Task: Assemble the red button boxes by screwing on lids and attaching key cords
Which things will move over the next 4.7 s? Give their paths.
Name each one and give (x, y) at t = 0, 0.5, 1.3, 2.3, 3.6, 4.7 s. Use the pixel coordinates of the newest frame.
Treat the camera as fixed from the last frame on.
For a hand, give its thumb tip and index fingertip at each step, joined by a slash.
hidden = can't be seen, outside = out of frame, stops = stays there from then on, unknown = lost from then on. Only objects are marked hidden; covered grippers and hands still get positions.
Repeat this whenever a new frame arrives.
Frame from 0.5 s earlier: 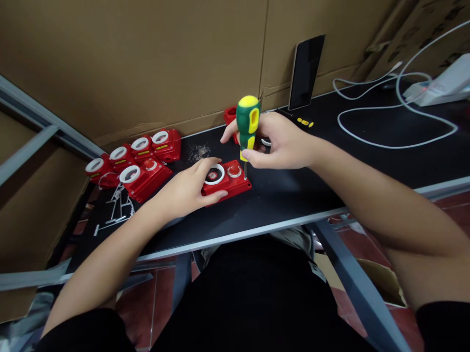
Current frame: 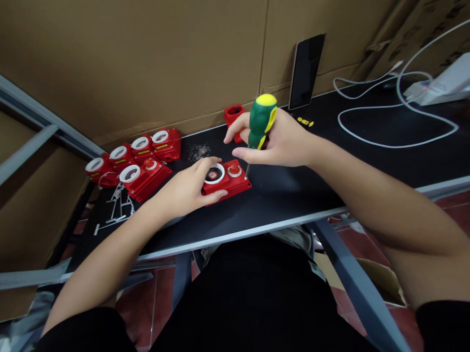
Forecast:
green and yellow screwdriver: (258, 131) (254, 132) (255, 131) (239, 133) (254, 128) (253, 118)
left hand: (225, 193)/(220, 164) (226, 193)/(220, 164) (226, 192)/(220, 163) (226, 192)/(243, 181) stops
right hand: (232, 155)/(228, 146) (235, 160)/(223, 142) (245, 160)/(221, 144) (235, 159)/(221, 141) (234, 168)/(231, 144) (235, 148)/(227, 121)

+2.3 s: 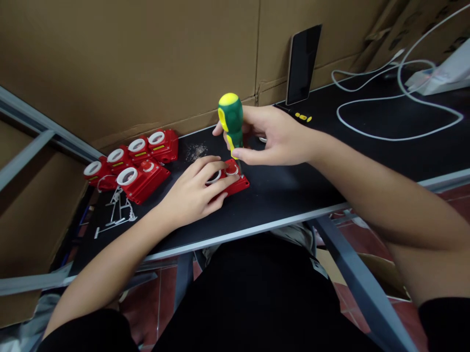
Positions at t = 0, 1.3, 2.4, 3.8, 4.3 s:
green and yellow screwdriver: (234, 132) (248, 127) (245, 116) (246, 107) (245, 107)
small silver screw: (242, 176) (243, 176) (244, 175) (214, 173) (214, 173)
left hand: (223, 192)/(240, 180) (223, 192)/(241, 179) (222, 193)/(241, 179) (213, 173)/(212, 178) (211, 174)/(212, 180)
right hand: (230, 159)/(216, 142) (229, 168)/(226, 143) (229, 148)/(220, 121) (222, 121)/(238, 103) (223, 116)/(239, 102)

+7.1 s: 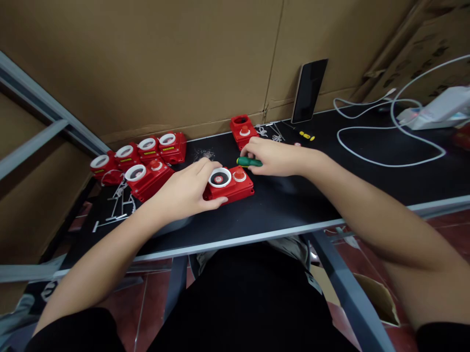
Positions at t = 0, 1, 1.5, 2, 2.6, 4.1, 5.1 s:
green and yellow screwdriver: (252, 162) (247, 166) (251, 169) (256, 172) stops
red box lid with white ring: (230, 182) (230, 179) (231, 173) (224, 158) (210, 161) stops
round translucent disc: hidden hidden hidden (222, 183) (218, 182) (313, 155) (311, 157)
left hand: (223, 198)/(221, 171) (221, 194)/(221, 169) (224, 192)/(221, 163) (219, 178)/(213, 150) (207, 174)/(204, 151) (206, 178)/(209, 154) (205, 178)/(208, 154)
right hand: (250, 167)/(242, 162) (242, 170)/(237, 165) (245, 172)/(244, 172) (243, 158)/(239, 159) (226, 192)/(223, 179) (306, 159)/(309, 156) (217, 187)/(219, 184)

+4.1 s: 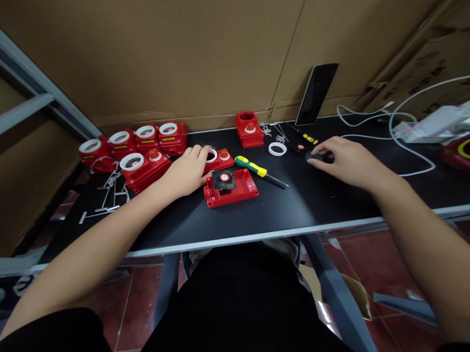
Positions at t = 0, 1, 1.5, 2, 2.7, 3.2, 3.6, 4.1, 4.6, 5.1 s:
red box lid with white ring: (217, 159) (214, 158) (216, 160) (216, 159) (216, 160) (214, 162) (210, 148) (226, 156) (232, 157) (234, 160)
black square plate with red centre: (225, 178) (224, 179) (304, 128) (302, 146) (301, 149) (302, 152) (303, 151) stops
left hand: (206, 173)/(210, 149) (204, 173)/(210, 149) (210, 171)/(208, 149) (210, 172)/(210, 149) (209, 172)/(210, 149) (207, 176)/(207, 156) (205, 163)/(197, 142) (220, 171)/(215, 148) (224, 176)/(218, 149) (227, 178)/(220, 155)
right hand: (307, 162)/(310, 159) (220, 183)/(222, 181) (298, 132)/(300, 132) (300, 146)/(305, 147) (295, 151)/(302, 151) (300, 154)/(304, 153) (267, 134)/(268, 136) (229, 161)/(230, 146) (228, 163)/(234, 153) (228, 166)/(232, 149)

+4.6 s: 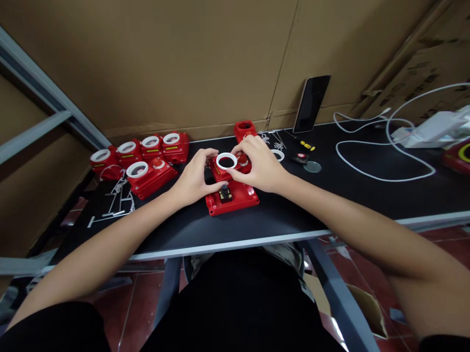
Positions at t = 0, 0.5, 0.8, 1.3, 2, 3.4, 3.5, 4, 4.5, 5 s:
red box lid with white ring: (231, 164) (233, 167) (234, 166) (231, 161) (250, 143) (229, 183) (228, 185) (232, 209) (232, 193) (232, 189)
red box base with black switch: (233, 198) (233, 198) (233, 198) (233, 198) (234, 198) (216, 165) stops
left hand: (224, 182)/(218, 157) (227, 184)/(220, 162) (227, 182)/(221, 161) (226, 178)/(218, 157) (222, 223)/(224, 172) (209, 188)/(218, 163) (211, 187)/(222, 169) (210, 213)/(224, 199) (219, 197)/(223, 183) (228, 212)/(214, 177)
right hand: (227, 170)/(232, 160) (227, 173)/(231, 156) (228, 173)/(229, 155) (237, 167)/(229, 152) (242, 167)/(241, 136) (230, 201)/(223, 175) (229, 203)/(222, 179) (234, 227)/(230, 202) (229, 212)/(225, 182) (233, 201)/(222, 180)

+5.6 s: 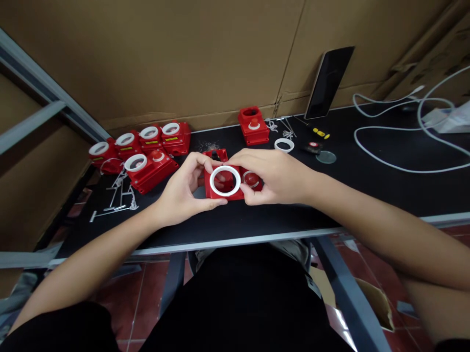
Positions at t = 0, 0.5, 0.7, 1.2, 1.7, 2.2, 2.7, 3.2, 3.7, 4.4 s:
right hand: (242, 187)/(225, 173) (241, 179)/(225, 170) (239, 180)/(224, 171) (239, 176)/(224, 170) (241, 175)/(228, 176) (240, 178)/(224, 171) (242, 184)/(224, 174) (240, 177)/(224, 168) (242, 181)/(224, 171) (241, 181)/(224, 170)

